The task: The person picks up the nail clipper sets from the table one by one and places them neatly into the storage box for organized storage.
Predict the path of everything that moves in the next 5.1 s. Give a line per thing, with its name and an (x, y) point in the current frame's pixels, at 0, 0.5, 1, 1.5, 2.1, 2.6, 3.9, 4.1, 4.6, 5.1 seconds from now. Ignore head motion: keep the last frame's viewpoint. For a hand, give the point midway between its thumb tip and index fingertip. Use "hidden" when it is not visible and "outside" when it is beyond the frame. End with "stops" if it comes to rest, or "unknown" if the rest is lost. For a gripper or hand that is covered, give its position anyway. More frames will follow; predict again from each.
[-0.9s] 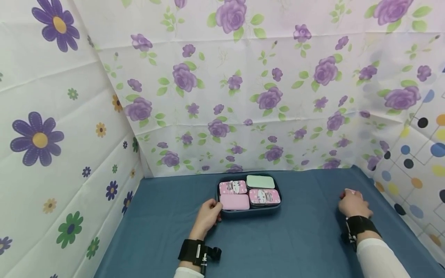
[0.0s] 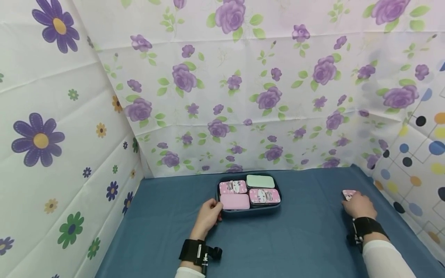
pink cartoon nail clipper case: (350, 195) (349, 196) (344, 191) (300, 175) (255, 181) (226, 190) (220, 197) (221, 196) (223, 193) (227, 194)
right hand: (345, 198) (345, 197) (338, 188) (292, 171) (250, 178) (220, 187) (214, 195) (215, 194) (217, 191) (222, 193)

